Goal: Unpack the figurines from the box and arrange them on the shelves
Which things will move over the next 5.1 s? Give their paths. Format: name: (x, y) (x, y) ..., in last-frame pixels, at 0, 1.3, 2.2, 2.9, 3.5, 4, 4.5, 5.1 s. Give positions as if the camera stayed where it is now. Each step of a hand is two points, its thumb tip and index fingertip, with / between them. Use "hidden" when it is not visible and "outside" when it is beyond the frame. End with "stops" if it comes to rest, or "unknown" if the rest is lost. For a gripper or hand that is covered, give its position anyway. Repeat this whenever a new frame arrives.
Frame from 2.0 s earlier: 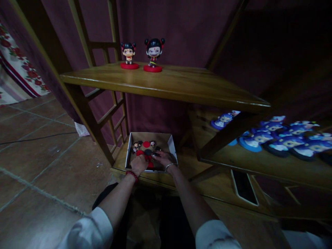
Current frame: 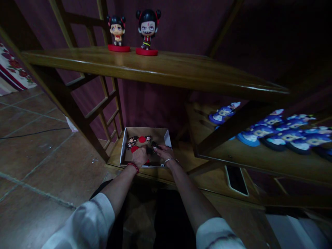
left hand: (149, 155)/(147, 149) (149, 158)/(149, 152) (146, 157)/(148, 153) (146, 155)/(149, 154) (148, 155)/(150, 156) (149, 155)/(151, 157) unknown

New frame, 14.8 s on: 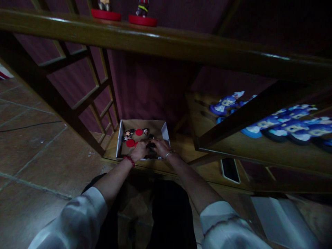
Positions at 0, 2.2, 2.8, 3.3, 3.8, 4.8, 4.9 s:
black-haired figurine with dark base: (151, 145) (153, 143) (151, 144) (148, 146) (148, 147) (147, 152) (146, 153)

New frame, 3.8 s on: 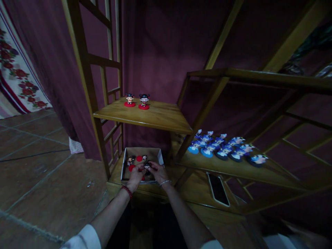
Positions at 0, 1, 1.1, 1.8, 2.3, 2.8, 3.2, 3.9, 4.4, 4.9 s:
black-haired figurine with dark base: (147, 168) (147, 166) (146, 166) (141, 158) (140, 143) (136, 113) (135, 103) (131, 106) (130, 104) (130, 103)
left hand: (149, 169)/(147, 166) (149, 164)/(148, 163) (148, 164)/(147, 162) (140, 164)/(142, 155) (139, 158)/(141, 140) (136, 127)/(137, 113) (135, 114)/(137, 103) (133, 115)/(131, 102) (133, 112)/(131, 98) (133, 112)/(130, 96)
right hand: (149, 169)/(148, 163) (148, 166)/(148, 160) (148, 166)/(148, 159) (145, 161)/(145, 150) (146, 148)/(145, 134) (141, 116)/(139, 107) (139, 105)/(138, 98) (136, 107)/(134, 103) (147, 101)/(154, 90) (142, 105)/(146, 94)

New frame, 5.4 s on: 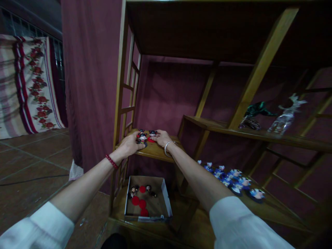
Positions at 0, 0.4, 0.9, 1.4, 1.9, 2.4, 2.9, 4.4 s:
black-haired figurine with dark base: (142, 139) (143, 139) (154, 141) (160, 141) (161, 141) (162, 142) (162, 144) (166, 143)
grinning figurine with red base: (153, 136) (154, 136) (160, 136) stops
left hand: (145, 146)/(142, 133) (145, 146)/(143, 133) (157, 148)/(154, 135) (162, 148)/(160, 136) (163, 148)/(162, 136) (161, 146)/(159, 136) (153, 146)/(154, 137) (154, 141)/(155, 136)
right hand: (151, 139)/(151, 135) (152, 139)/(153, 135) (159, 140)/(158, 136) (163, 138)/(159, 136) (164, 141)/(159, 136) (169, 142)/(166, 135) (167, 145)/(166, 141) (165, 145)/(168, 146)

